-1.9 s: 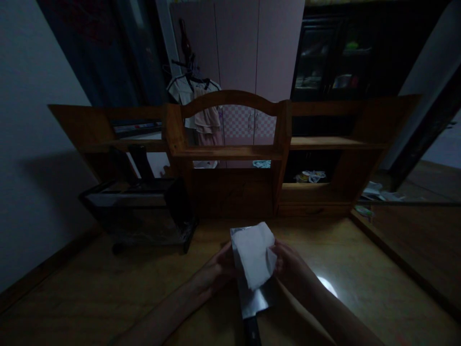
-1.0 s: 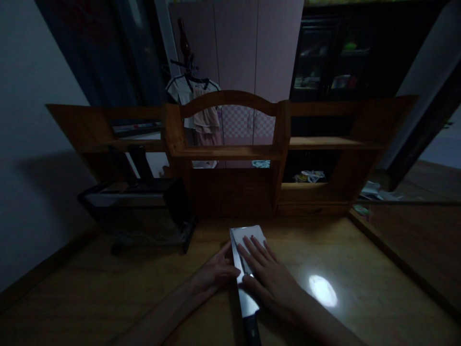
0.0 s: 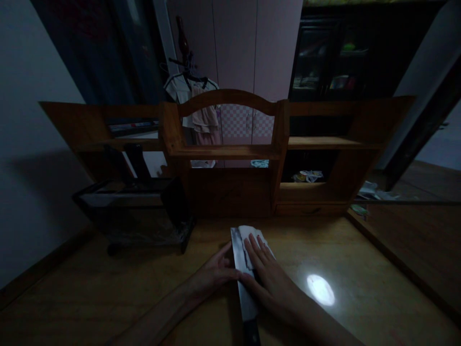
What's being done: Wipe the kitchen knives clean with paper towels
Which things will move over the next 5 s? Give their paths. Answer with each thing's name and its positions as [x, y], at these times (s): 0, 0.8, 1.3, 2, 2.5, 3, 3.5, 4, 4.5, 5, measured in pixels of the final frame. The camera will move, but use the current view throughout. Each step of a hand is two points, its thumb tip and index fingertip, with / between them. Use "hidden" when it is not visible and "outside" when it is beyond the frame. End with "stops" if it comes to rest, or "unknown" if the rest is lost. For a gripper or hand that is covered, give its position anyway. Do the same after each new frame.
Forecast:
white paper towel: [252, 246] [253, 239] [256, 235] [252, 240] [245, 247] stops
right hand: [245, 279]/[248, 241] [252, 262]/[250, 236] [255, 256]/[254, 231] [249, 270]/[248, 240] [245, 276]/[239, 248] [243, 281]/[239, 247] [241, 284]/[238, 248] unknown

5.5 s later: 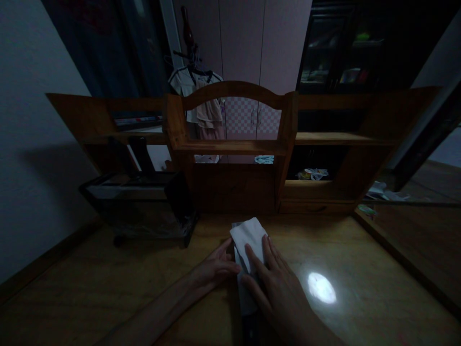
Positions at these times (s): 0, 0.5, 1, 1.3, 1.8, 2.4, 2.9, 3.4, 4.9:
steel cleaver with black handle: [248, 282] [250, 280] [250, 281] [250, 281] [251, 282] [255, 289] [255, 290] [255, 288] [258, 287]
white paper towel: [250, 242] [254, 236] [254, 235] [256, 233] [240, 245] [240, 237] [239, 237] [257, 234] [261, 222]
left hand: [242, 271]/[245, 235] [242, 272]/[244, 235] [241, 271]/[244, 235] [241, 271]/[243, 235] [240, 271]/[245, 243] [248, 280]/[251, 245] [247, 281]/[250, 245] [248, 279]/[250, 241] [247, 280]/[251, 240]
right hand: [247, 278]/[249, 247] [254, 266]/[257, 236] [253, 265]/[257, 235] [254, 265]/[261, 233] [243, 289]/[237, 253] [245, 267]/[241, 237] [243, 269]/[240, 238] [255, 257]/[252, 236] [262, 247]/[263, 221]

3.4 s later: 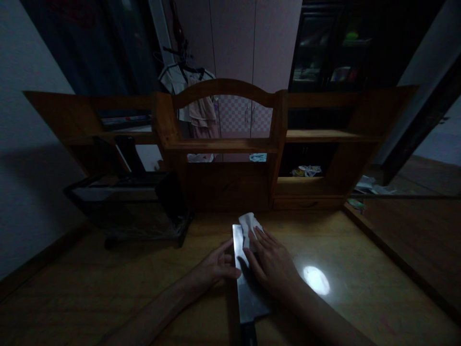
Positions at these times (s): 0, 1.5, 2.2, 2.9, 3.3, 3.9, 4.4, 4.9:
white paper towel: [250, 231] [254, 219] [252, 228] [244, 232] [251, 223] [231, 249] [255, 224] [236, 232]
left hand: [242, 275]/[244, 238] [241, 275]/[245, 237] [240, 274]/[244, 237] [239, 274]/[243, 236] [239, 273]/[243, 236] [236, 268]/[240, 247] [237, 270]/[240, 234] [237, 270]/[240, 234]
right hand: [249, 253]/[246, 233] [255, 244]/[256, 218] [249, 258]/[252, 229] [248, 260]/[243, 236] [251, 248]/[251, 223] [237, 286]/[230, 256] [261, 247]/[249, 234] [243, 264]/[236, 237]

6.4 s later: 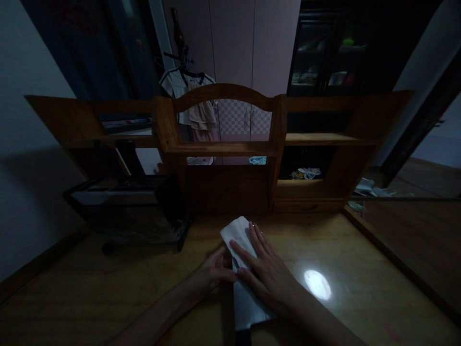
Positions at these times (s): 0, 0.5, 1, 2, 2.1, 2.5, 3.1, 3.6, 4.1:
steel cleaver with black handle: [249, 289] [250, 289] [250, 290] [247, 285] [246, 282] [242, 280] stops
white paper towel: [238, 239] [238, 243] [237, 239] [254, 232] [256, 230] [240, 244] [251, 231] [244, 240] [233, 249]
left hand: [237, 280]/[243, 245] [239, 277]/[243, 242] [239, 278]/[243, 240] [237, 276]/[241, 238] [236, 274]/[239, 236] [234, 269]/[237, 234] [234, 269]/[235, 233] [233, 270]/[236, 235] [233, 268]/[239, 244]
right hand: [243, 272]/[236, 243] [235, 281]/[235, 240] [235, 272]/[234, 235] [249, 254]/[254, 225] [252, 250]/[257, 223] [242, 270]/[239, 238] [249, 256]/[249, 229] [241, 276]/[240, 237] [239, 284]/[234, 246]

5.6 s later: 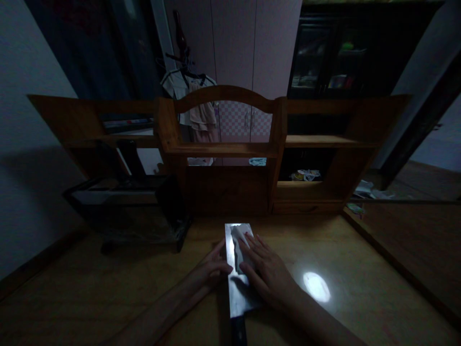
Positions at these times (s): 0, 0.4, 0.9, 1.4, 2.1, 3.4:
white paper towel: [241, 247] [241, 247] [236, 248] [256, 229] [253, 232] [250, 236]
right hand: [242, 269]/[239, 241] [245, 264]/[236, 242] [239, 274]/[236, 241] [257, 246]/[258, 223] [253, 252]/[254, 227] [250, 259]/[246, 233]

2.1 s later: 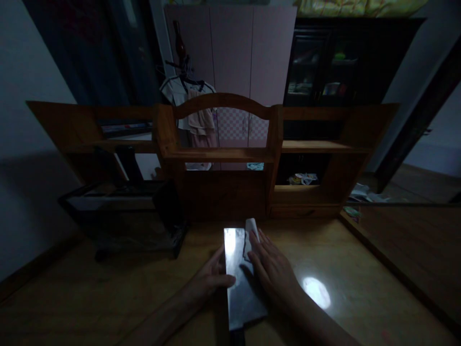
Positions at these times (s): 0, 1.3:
right hand: [251, 258]/[251, 232] [248, 265]/[244, 239]

